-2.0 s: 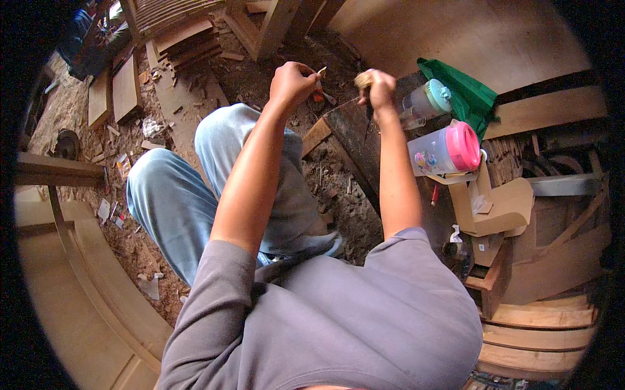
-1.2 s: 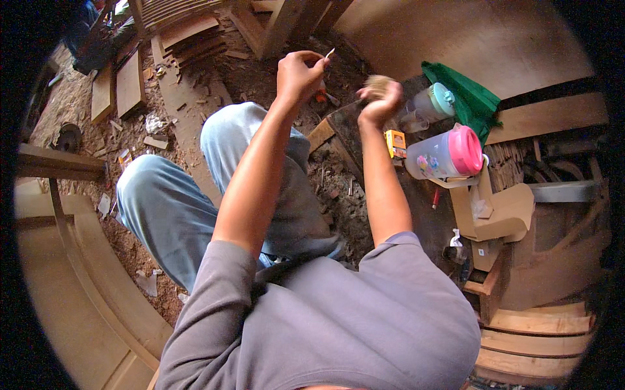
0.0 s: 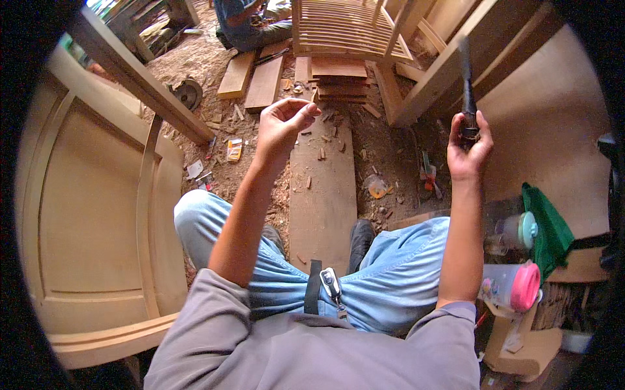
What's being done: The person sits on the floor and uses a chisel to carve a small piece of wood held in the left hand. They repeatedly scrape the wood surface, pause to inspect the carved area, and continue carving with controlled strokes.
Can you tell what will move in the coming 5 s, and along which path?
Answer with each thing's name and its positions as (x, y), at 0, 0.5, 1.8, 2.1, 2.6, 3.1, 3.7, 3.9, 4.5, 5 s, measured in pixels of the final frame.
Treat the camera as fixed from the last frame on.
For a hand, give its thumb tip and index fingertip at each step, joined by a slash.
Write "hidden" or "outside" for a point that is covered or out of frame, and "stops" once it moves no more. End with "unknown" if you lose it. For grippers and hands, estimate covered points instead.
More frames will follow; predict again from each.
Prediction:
chisel with frayed wooden handle: (469, 97) (416, 124) (358, 142) (368, 144) (348, 152) (354, 148) (341, 157) (339, 158) (373, 143) (340, 164)
small pointed piece of wood: (314, 97) (275, 95) (324, 138) (321, 127) (310, 122) (320, 137) (303, 119) (308, 125) (318, 136) (308, 127)
left hand: (314, 105)/(316, 108) (277, 104)/(275, 97) (316, 140)/(321, 132) (317, 136)/(318, 127) (305, 124)/(307, 121) (312, 139)/(315, 135) (296, 122)/(299, 119) (303, 129)/(304, 124) (312, 139)/(314, 136) (301, 132)/(301, 127)
right hand: (478, 111)/(471, 106) (404, 150)/(392, 112) (352, 141)/(351, 115) (367, 134)/(361, 110) (346, 158)/(336, 133) (351, 139)/(348, 116) (338, 159)/(328, 134) (339, 161)/(327, 137) (369, 127)/(366, 111) (335, 161)/(325, 139)

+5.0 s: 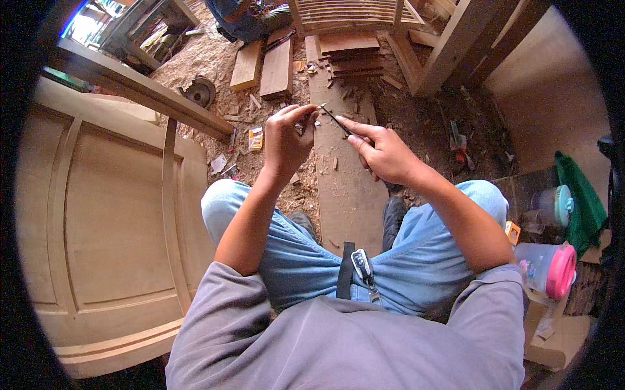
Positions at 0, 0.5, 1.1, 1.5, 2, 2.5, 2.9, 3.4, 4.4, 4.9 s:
chisel with frayed wooden handle: (359, 142) (395, 114) (358, 132) (396, 108) (361, 131) (387, 114) (359, 134) (359, 149) stops
small pointed piece of wood: (320, 107) (320, 104) (315, 101) (326, 106) (317, 102) (321, 106) (315, 102) (318, 105) (308, 95) (316, 99)
left hand: (314, 114)/(313, 108) (316, 109)/(316, 105) (310, 106)/(318, 107) (321, 111)/(328, 111) (312, 108)/(317, 108) (319, 111)/(322, 109) (312, 106)/(313, 104) (316, 115)/(316, 115) (306, 103)/(306, 93) (311, 106)/(314, 97)
right hand: (353, 140)/(340, 118) (390, 92)/(388, 80) (356, 134)/(339, 109) (389, 90)/(383, 68) (360, 136)/(343, 113) (379, 98)/(371, 79) (353, 136)/(339, 114) (350, 119)/(346, 104) (346, 141)/(337, 108) (344, 141)/(334, 113)

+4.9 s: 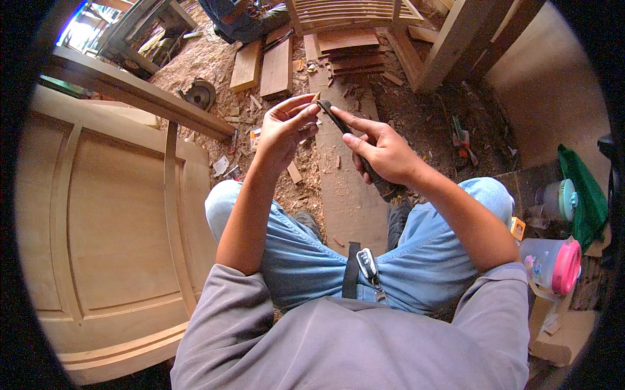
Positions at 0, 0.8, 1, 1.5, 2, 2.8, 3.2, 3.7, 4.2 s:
chisel with frayed wooden handle: (357, 147) (411, 100) (366, 140) (348, 154) (453, 83) (358, 147) (355, 148) (375, 123) (441, 77)
small pointed piece of wood: (316, 98) (327, 106) (318, 97) (321, 100) (334, 104) (326, 98) (325, 99) (318, 94) (334, 92)
left hand: (312, 105)/(314, 96) (326, 113)/(327, 106) (317, 105)/(316, 99) (316, 110)/(319, 103) (333, 110)/(334, 105) (323, 105)/(322, 99) (323, 108)/(326, 101) (318, 102)/(316, 98) (332, 100)/(331, 92)
right hand: (346, 140)/(336, 112) (405, 71)/(402, 50) (355, 132)/(342, 103) (338, 136)/(333, 109) (463, 51)/(454, 55) (345, 134)/(338, 112) (348, 122)/(346, 98) (367, 116)/(368, 87) (456, 53)/(430, 40)

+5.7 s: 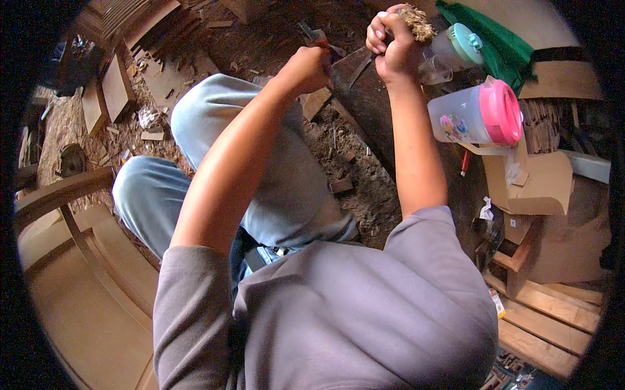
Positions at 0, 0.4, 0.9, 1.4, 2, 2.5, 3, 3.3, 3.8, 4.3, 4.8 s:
chisel with frayed wooden handle: (383, 47) (380, 49) (375, 45) (373, 46) (367, 47) (366, 49) (357, 49) stops
left hand: (327, 77)/(325, 71) (339, 75)/(336, 67) (340, 75)/(337, 68) stops
right hand: (383, 16)/(390, 21) (380, 19)/(384, 20) (368, 18)/(373, 20) (359, 23)/(365, 25) (349, 26)/(360, 30) (342, 26)/(356, 31) (333, 31)/(345, 33) stops

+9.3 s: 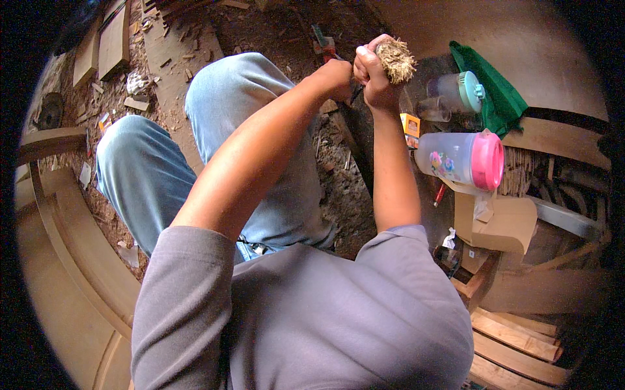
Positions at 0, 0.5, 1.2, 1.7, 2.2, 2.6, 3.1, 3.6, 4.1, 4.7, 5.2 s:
chisel with frayed wooden handle: (378, 73) (377, 71) (373, 70) (372, 69) (374, 72) (372, 71) (370, 72) (366, 70) (361, 67) (372, 66) (373, 66)
left hand: (347, 85)/(352, 79) (347, 87)/(352, 78) (349, 86)/(354, 79) (351, 84)/(355, 77) (347, 89)/(350, 79) (347, 90)/(351, 78) (344, 89)/(347, 78) (346, 99)/(342, 82) (350, 90)/(334, 64) (344, 90)/(325, 60) (348, 94)/(327, 61)
right hand: (352, 51)/(363, 55) (350, 50)/(361, 55) (348, 51)/(359, 54) (350, 49)/(361, 54) (351, 51)/(363, 57) (350, 52)/(361, 56) (349, 52)/(361, 57) (344, 51)/(355, 58) (340, 48)/(350, 55) (346, 47)/(356, 54) (346, 46)/(356, 54)

